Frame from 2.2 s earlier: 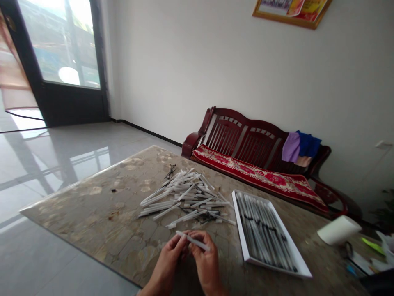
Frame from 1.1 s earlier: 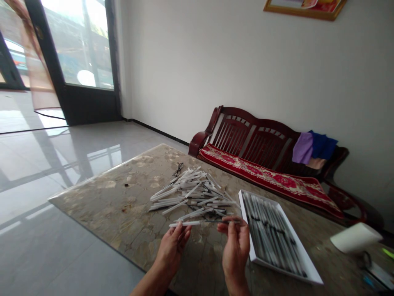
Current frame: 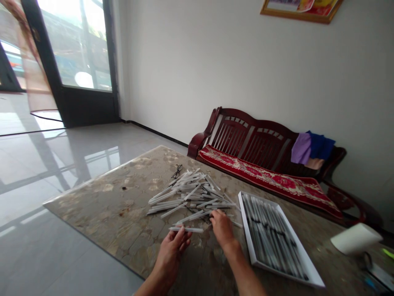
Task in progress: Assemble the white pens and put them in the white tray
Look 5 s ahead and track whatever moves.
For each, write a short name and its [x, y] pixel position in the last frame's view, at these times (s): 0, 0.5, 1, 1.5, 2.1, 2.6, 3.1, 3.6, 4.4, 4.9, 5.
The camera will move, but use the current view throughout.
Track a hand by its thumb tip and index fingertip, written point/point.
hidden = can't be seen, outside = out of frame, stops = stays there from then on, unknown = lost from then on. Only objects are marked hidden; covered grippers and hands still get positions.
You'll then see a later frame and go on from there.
white pen: [186, 229] [185, 227] [191, 228] [193, 228] [196, 229] [200, 227] [200, 230] [200, 233] [193, 223] [198, 216] [199, 215]
left hand: [187, 229]/[183, 227] [185, 227]/[182, 228] [188, 228]/[187, 228] [194, 227]/[189, 229] [198, 228]/[193, 230] [202, 224]/[198, 226] [201, 226]/[198, 229] [202, 229]/[198, 232] [200, 229]/[201, 231] [200, 214]/[196, 216] [201, 213]/[197, 216]
right hand: [212, 218]/[207, 215] [215, 220]/[212, 218] [211, 227]/[211, 225] [212, 230]/[210, 229] [216, 227]/[214, 233] [220, 227]/[217, 243] [216, 233]/[215, 243] [217, 232]/[214, 249] [224, 222]/[219, 228] [224, 220]/[221, 220] [222, 221]/[219, 220]

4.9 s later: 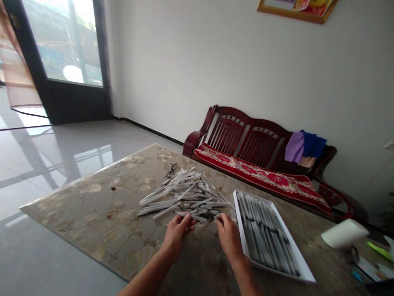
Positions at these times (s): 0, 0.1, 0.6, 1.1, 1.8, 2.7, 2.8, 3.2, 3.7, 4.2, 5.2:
white pen: [191, 216] [192, 215] [195, 217] [197, 221] [206, 223] [267, 207] hidden hidden hidden hidden hidden
white pen: hidden hidden hidden hidden hidden hidden hidden hidden [217, 204] [186, 218] [180, 213]
left hand: [193, 214]/[190, 216] [194, 213]/[191, 216] [196, 215]/[193, 217] [198, 218]/[196, 220] [207, 225]/[203, 222] [193, 226]/[196, 227] [192, 225]/[195, 227] [191, 225]/[195, 227] [191, 226]/[195, 227] [190, 218]/[192, 222] [185, 212]/[184, 213]
right hand: [218, 220]/[215, 219] [216, 221]/[213, 219] [213, 224]/[208, 223] [214, 226]/[209, 225] [216, 223]/[214, 223] [266, 208]/[264, 208] [251, 206]/[247, 205] [226, 204]/[221, 203] [226, 211]/[220, 208] [199, 224]/[193, 222] [205, 193]/[203, 193]

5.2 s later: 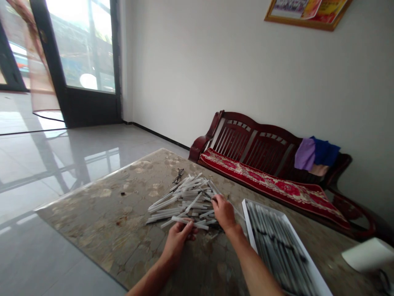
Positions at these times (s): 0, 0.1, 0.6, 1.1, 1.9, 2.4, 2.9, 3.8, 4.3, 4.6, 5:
white pen: [190, 223] [187, 221] [187, 221] [187, 219] [194, 222] [193, 222] [194, 223] [196, 226] [197, 227] [196, 229] [204, 235]
thin pen refill: [214, 192] [221, 198] [220, 221] hidden hidden hidden hidden hidden hidden hidden hidden
left hand: [195, 221]/[193, 222] [192, 218]/[190, 220] [192, 219]/[189, 219] [188, 217]/[186, 217] [198, 222]/[196, 223] [198, 222]/[196, 222] [198, 223]/[196, 223] [201, 227]/[199, 228] [202, 228]/[200, 229] [202, 229]/[200, 230] [208, 236]/[204, 235]
right hand: [214, 201]/[212, 201] [220, 202]/[219, 202] [224, 219]/[222, 220] [225, 233]/[223, 229] [226, 227]/[225, 225] [216, 228]/[215, 226] [214, 230]/[213, 227] [217, 232]/[212, 245] [216, 235]/[213, 246] [215, 236]/[212, 248] [214, 246]/[213, 253]

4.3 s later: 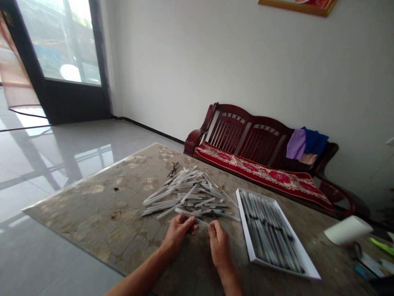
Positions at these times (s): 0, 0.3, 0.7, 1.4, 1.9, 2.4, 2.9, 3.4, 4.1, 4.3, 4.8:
white pen: [192, 217] [191, 218] [198, 224] [285, 228] hidden hidden hidden hidden hidden hidden hidden
thin pen refill: hidden hidden hidden hidden hidden hidden hidden [220, 210] [215, 218] [209, 219] hidden
left hand: [197, 217]/[195, 218] [197, 218]/[195, 219] [202, 224]/[199, 223] [201, 232]/[203, 234] [201, 232]/[203, 234] [201, 232]/[203, 235] [199, 224]/[201, 217] [187, 209]/[186, 211] [190, 212]/[188, 213] [191, 213]/[189, 214] [183, 209]/[180, 209]
right hand: [210, 223]/[208, 234] [209, 224]/[207, 235] [209, 233]/[208, 240] [287, 224]/[285, 228] [225, 211]/[220, 210] [223, 211]/[220, 208] [213, 214]/[207, 211] [213, 210]/[209, 210] [216, 218]/[212, 217] [212, 220]/[208, 218] [212, 205]/[209, 205]

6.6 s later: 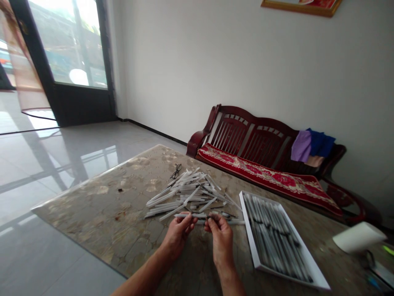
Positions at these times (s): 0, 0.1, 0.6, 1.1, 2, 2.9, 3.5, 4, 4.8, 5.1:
white pen: [191, 216] [191, 216] [193, 218] [196, 221] [198, 223] [200, 226] [250, 234] [262, 230] hidden hidden
left hand: [194, 215]/[190, 215] [195, 215]/[190, 215] [196, 218]/[192, 218] [198, 220]/[195, 220] [201, 223]/[197, 224] [202, 226]/[198, 226] [207, 232]/[205, 232] [208, 234]/[207, 234] [192, 214]/[192, 215] [190, 213]/[190, 213]
right hand: [209, 217]/[209, 215] [210, 217]/[209, 215] [211, 219]/[209, 222] [215, 221]/[211, 232] [213, 225]/[210, 236] [211, 232]/[209, 248] [245, 233]/[244, 241] [257, 227]/[256, 231] [217, 211]/[214, 210] [216, 210]/[213, 208]

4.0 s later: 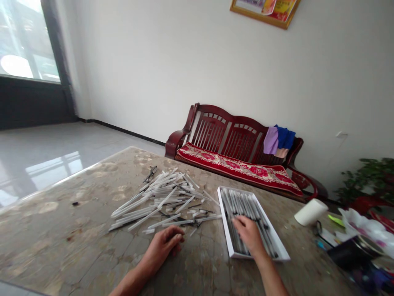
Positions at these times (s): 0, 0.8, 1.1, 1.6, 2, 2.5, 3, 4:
white pen: hidden [158, 221] [158, 220] [167, 220] [168, 221] [171, 223] [178, 229] [258, 201]
left hand: [182, 235]/[182, 235] [164, 218]/[166, 218] [162, 217]/[164, 217] [166, 218]/[168, 219] [168, 219]/[170, 220] [171, 221]/[172, 222] [176, 228]/[177, 227] [182, 232]/[183, 231]
right hand: [230, 219]/[230, 222] [194, 210]/[191, 210] [193, 210]/[190, 208] [188, 221]/[181, 219] [188, 222]/[180, 222] [185, 224]/[180, 226] [184, 235]/[181, 235] [263, 210]/[261, 210]

